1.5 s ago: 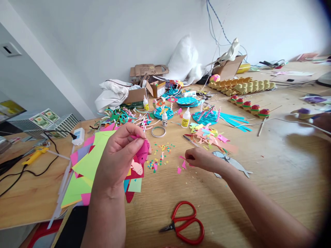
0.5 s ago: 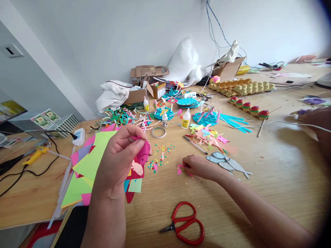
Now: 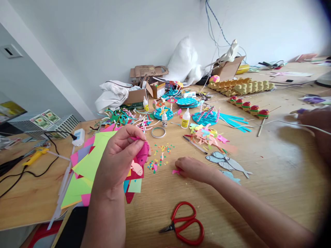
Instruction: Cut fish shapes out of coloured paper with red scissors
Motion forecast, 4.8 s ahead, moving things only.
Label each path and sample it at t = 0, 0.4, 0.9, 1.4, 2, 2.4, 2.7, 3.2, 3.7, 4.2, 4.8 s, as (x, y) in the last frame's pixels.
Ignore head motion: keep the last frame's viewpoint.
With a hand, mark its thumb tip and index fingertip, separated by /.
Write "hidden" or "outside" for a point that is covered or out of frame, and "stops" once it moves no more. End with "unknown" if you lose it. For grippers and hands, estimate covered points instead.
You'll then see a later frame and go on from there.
red scissors: (184, 223) (184, 223) (184, 223) (184, 223) (184, 223) (184, 223) (184, 223) (184, 223) (184, 223) (179, 227) (185, 206)
bright pink paper fish: (143, 150) (142, 150) (143, 153) (153, 147) (164, 152) (165, 151) (166, 149) (164, 145) (136, 148) (120, 164) (119, 164)
left hand: (143, 141)/(142, 140) (143, 140)/(142, 141) (144, 141)/(143, 141) (156, 142)/(157, 138) (168, 147)/(166, 147) (164, 141)/(162, 143) (163, 141)/(161, 140) (163, 142)/(163, 139) (133, 146)/(133, 149) (117, 162)/(120, 164) (128, 159)/(131, 159)
right hand: (180, 172)/(180, 173) (183, 170)/(182, 173) (212, 133)/(213, 136) (211, 133)/(203, 133) (168, 154)/(170, 157) (169, 151)/(172, 157) (166, 156)/(167, 161) (169, 145)/(170, 151) (174, 166)/(175, 174) (188, 220)/(183, 224) (195, 205)/(189, 205)

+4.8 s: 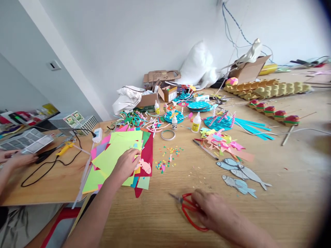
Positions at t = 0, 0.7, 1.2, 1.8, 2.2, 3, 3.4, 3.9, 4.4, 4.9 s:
red scissors: (190, 208) (191, 218) stops
left hand: (138, 156)/(141, 157) (160, 170)/(166, 173) (158, 174)/(165, 176) (157, 176)/(163, 178) (162, 175)/(167, 178) (162, 176)/(167, 179) (162, 176)/(166, 179) (161, 175)/(166, 178) (162, 177)/(167, 180) (162, 178)/(167, 181)
right hand: (201, 209)/(196, 209) (197, 198)/(188, 198) (183, 175)/(173, 168) (202, 187)/(188, 180) (200, 190)/(185, 179) (225, 201)/(199, 190) (234, 195)/(206, 179) (200, 193)/(181, 182) (215, 184)/(193, 172) (214, 178)/(195, 167)

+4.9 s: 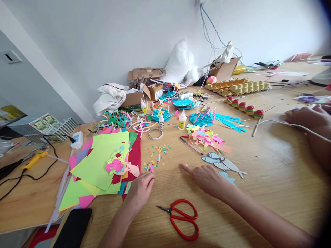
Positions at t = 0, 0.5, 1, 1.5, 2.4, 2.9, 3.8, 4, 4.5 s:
right hand: (200, 173)/(182, 164) (207, 163)/(192, 153) (205, 174)/(187, 162) (205, 174)/(188, 162) (208, 178)/(187, 169) (215, 169)/(193, 160) (210, 161)/(194, 153) (212, 164)/(196, 157) (206, 154)/(203, 154)

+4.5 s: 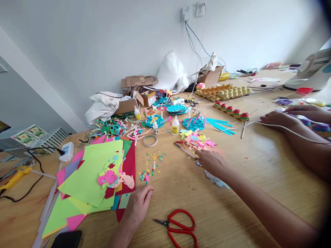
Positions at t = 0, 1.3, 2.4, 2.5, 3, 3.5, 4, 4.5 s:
right hand: (200, 158)/(197, 158) (194, 167)/(187, 161) (191, 161)/(188, 156) (191, 159)/(188, 154) (181, 152)/(180, 149) (181, 154)/(181, 153) (187, 160)/(185, 156) (192, 160)/(190, 157)

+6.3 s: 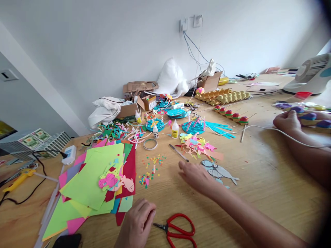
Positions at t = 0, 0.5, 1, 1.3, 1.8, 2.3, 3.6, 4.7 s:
red scissors: (178, 230) (171, 236) (186, 215) (196, 204) (197, 199) stops
long peach paper strip: (216, 155) (216, 155) (216, 155) (216, 155) (216, 155) (216, 155) (216, 155) (213, 148)
left hand: (152, 209)/(157, 214) (156, 224)/(161, 234) (150, 202)/(156, 204) (161, 198)/(166, 200) (170, 215)/(175, 219) (170, 216)/(176, 222) (150, 203)/(157, 203) (144, 199)/(150, 185)
right hand: (184, 172)/(182, 172) (184, 230)/(177, 226) (196, 210)/(191, 210) (204, 195)/(204, 197) (215, 182)/(214, 169) (214, 183)/(209, 174) (207, 180)/(200, 178) (220, 151)/(221, 153)

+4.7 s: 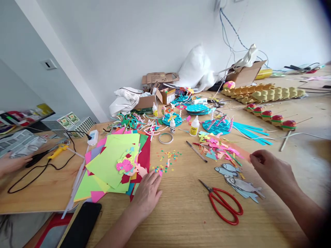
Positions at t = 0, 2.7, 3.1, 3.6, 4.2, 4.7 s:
bright pink paper fish: (125, 166) (125, 166) (128, 164) (129, 167) (116, 167) (129, 168)
long peach paper strip: (242, 152) (225, 153) stops
left hand: (157, 189)/(163, 177) (120, 161)/(120, 154) (132, 168)/(129, 152) (127, 165)/(131, 152) (123, 160)/(123, 155) (133, 173)/(130, 155)
right hand: (251, 156)/(251, 160) (223, 172)/(219, 169) (209, 174)/(204, 174) (211, 173)/(207, 172) stops

